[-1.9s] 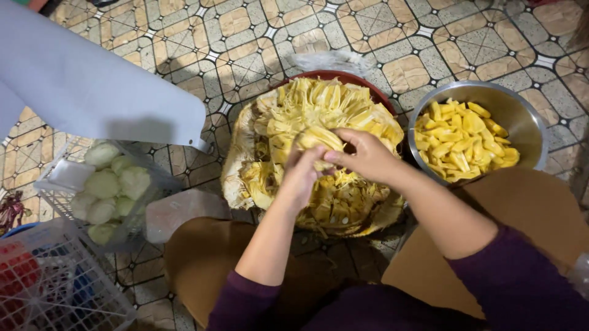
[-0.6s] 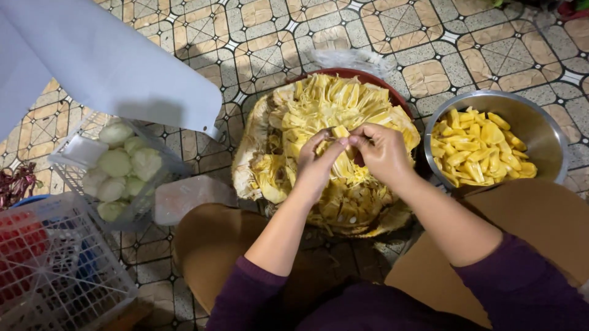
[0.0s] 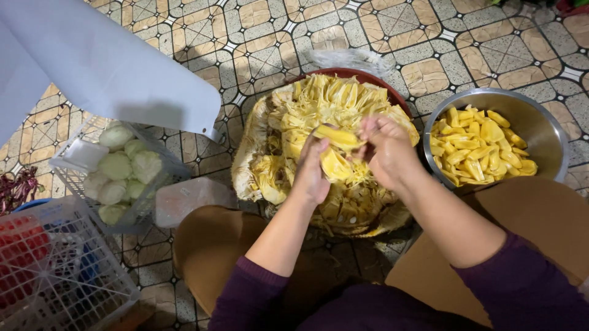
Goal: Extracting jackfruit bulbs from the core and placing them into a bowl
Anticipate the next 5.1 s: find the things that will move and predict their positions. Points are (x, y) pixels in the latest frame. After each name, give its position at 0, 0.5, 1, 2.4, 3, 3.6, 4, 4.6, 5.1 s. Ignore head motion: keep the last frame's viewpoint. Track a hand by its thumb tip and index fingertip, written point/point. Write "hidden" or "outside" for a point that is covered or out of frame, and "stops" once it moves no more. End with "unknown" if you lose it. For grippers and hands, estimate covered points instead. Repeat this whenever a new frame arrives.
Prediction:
yellow jackfruit bulb cluster: (335, 164) (325, 159) (335, 175) (333, 150) (326, 150) (330, 159) (331, 162) stops
yellow jackfruit bulb: (338, 137) (327, 135) (336, 146) (364, 112) (341, 124) (315, 138) (320, 139) (324, 137) (319, 140)
left hand: (326, 145)/(327, 132) (318, 132)/(320, 138) (345, 149)/(342, 143) (324, 151)/(316, 136) (337, 142)/(333, 141) (328, 136)/(324, 135) (335, 141)/(324, 141) (336, 139)/(334, 132) (327, 143)/(318, 146)
right hand: (369, 117)/(369, 129) (340, 145)/(340, 137) (367, 120)/(358, 122) (376, 122)/(368, 121) (352, 144)/(352, 142) (354, 131)/(356, 114) (353, 142)/(346, 145) (350, 139)/(347, 144) (349, 142)/(348, 150)

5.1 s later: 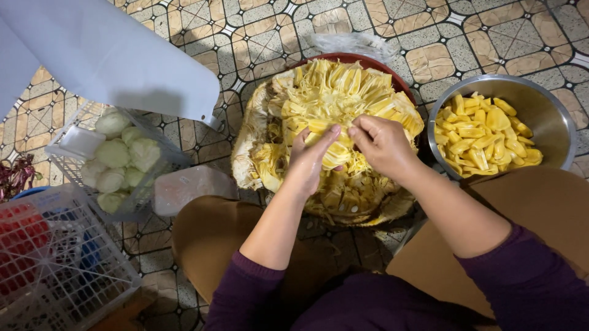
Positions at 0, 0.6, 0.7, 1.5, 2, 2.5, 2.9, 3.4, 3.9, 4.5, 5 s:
yellow jackfruit bulb cluster: (336, 151) (341, 160) (341, 160) (346, 161) (342, 157) (347, 157) (343, 157) (339, 145) (337, 142) (335, 145) (338, 140)
yellow jackfruit bulb: (322, 127) (345, 133) (346, 134) (344, 134) (340, 122) (366, 124) hidden hidden hidden hidden hidden
yellow jackfruit bulb: hidden hidden hidden hidden hidden hidden hidden hidden (324, 130) (323, 133) (343, 133)
left hand: (331, 130)/(321, 133) (343, 131)/(338, 136) (347, 136)/(336, 138) (354, 143)/(344, 139) (345, 129)/(342, 137) (355, 140)/(352, 133) (338, 130)/(338, 125) (335, 127)/(337, 121) (338, 128)/(336, 121) (342, 139)/(334, 123) (338, 145)/(341, 126)
right hand: (354, 129)/(352, 138) (362, 121)/(367, 135) (360, 124)/(366, 137) (377, 132)/(365, 119) (353, 131)/(348, 121) (372, 117)/(376, 117) (454, 113)/(462, 89) (375, 134)/(368, 105) (350, 136)/(356, 135) (367, 121)/(363, 112) (350, 145)/(344, 130)

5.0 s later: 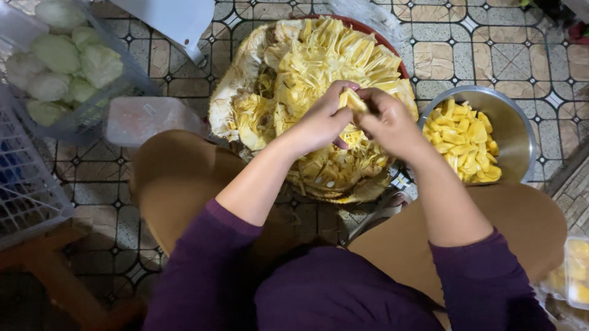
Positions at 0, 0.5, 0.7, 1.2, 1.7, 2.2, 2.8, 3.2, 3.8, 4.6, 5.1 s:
yellow jackfruit bulb cluster: (348, 107) (282, 53) (329, 83) (317, 79) (348, 107) (350, 102) (344, 95) (355, 115) (347, 104) (330, 101) (364, 119)
yellow jackfruit bulb: (353, 100) (394, 88) (391, 89) (389, 100) (392, 79) (398, 78) (399, 84) (390, 90) (382, 88) hidden hidden
left hand: (348, 111)/(356, 92) (296, 59)/(302, 45) (359, 84)/(355, 65) (336, 74)/(339, 80) (365, 110)/(365, 113) (369, 104)/(366, 89) (361, 99)/(359, 97) (364, 113)/(362, 113) (361, 102)/(359, 102) (337, 75)/(339, 76) (390, 128)/(387, 117)
right hand: (356, 116)/(353, 98) (392, 99)/(384, 90) (395, 96)/(386, 91) (379, 108)/(374, 103) (390, 82)/(384, 68) (395, 82)/(396, 65) (406, 88)/(394, 63) (397, 92)/(385, 67) (381, 96)/(374, 66) (499, 113)/(480, 105) (405, 104)/(388, 94)

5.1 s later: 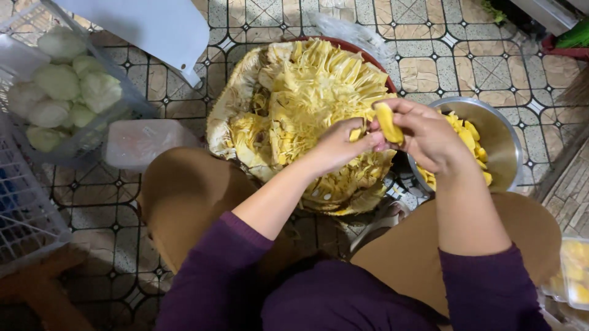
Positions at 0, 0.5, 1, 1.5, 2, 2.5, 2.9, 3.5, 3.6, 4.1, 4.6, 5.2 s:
yellow jackfruit bulb cluster: (356, 132) (331, 116) (342, 121) (344, 113) (344, 126) (342, 118) (344, 116) (354, 113) (352, 115) (337, 104) (339, 102) (327, 122)
left hand: (381, 140)/(377, 130) (350, 103)/(337, 100) (341, 90)/(351, 108) (358, 106)/(347, 105) (360, 131)/(355, 114) (338, 133)/(345, 96) (348, 142)/(341, 89) (353, 115)/(349, 104) (348, 109)/(350, 103) (326, 94)/(328, 85) (325, 91)/(324, 85) (335, 94)/(341, 91)
right hand: (394, 117)/(377, 108) (464, 125)/(446, 121) (357, 126)/(357, 129) (370, 110)/(370, 119) (388, 95)/(381, 105) (367, 106)/(372, 108) (341, 124)/(348, 106) (362, 107)/(364, 105) (363, 106)/(363, 106) (367, 104)/(365, 108) (346, 118)/(349, 124) (361, 110)/(357, 117)

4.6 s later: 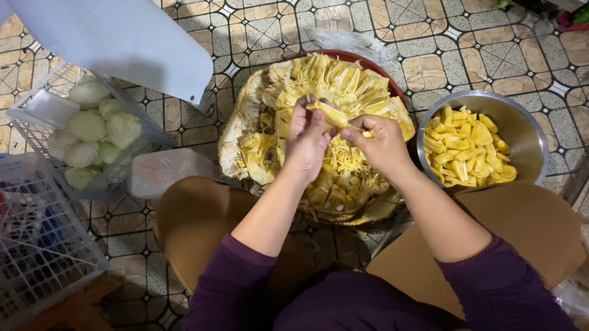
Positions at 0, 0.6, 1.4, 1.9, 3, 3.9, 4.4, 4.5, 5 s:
yellow jackfruit bulb cluster: (332, 116) (324, 136) (333, 139) (343, 146) (337, 119) (338, 134) (337, 141) (333, 139) (340, 133)
left hand: (317, 108)/(316, 101) (327, 109)/(334, 105) (324, 118)/(340, 120) (328, 118)/(336, 126) (348, 126)/(333, 118) (356, 147)/(349, 130) (349, 139)/(354, 135) (334, 119)/(346, 125) (332, 122)/(345, 127)
right hand: (342, 130)/(346, 135) (356, 121)/(353, 127) (343, 139)/(341, 138) (370, 119)/(363, 121) (363, 114)/(364, 117) (377, 104)/(370, 103) (380, 110)/(374, 113) (374, 134)/(365, 133) (333, 143)/(338, 119)

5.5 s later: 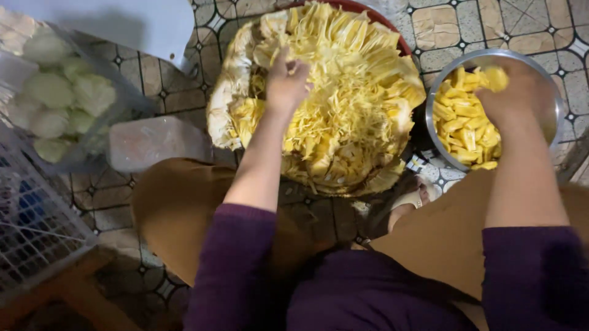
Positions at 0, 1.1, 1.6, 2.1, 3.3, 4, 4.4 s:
left hand: (305, 68)/(289, 49) (286, 101)/(266, 97) (285, 101)/(266, 95) (287, 101)/(266, 93) (362, 89)/(363, 75) (356, 93)/(350, 71) (355, 93)/(349, 71)
right hand: (475, 92)/(497, 67) (378, 85)/(371, 74) (375, 86)/(374, 80) (370, 83)/(372, 81) (373, 91)/(375, 72) (368, 88)/(364, 72) (376, 72)/(370, 58)

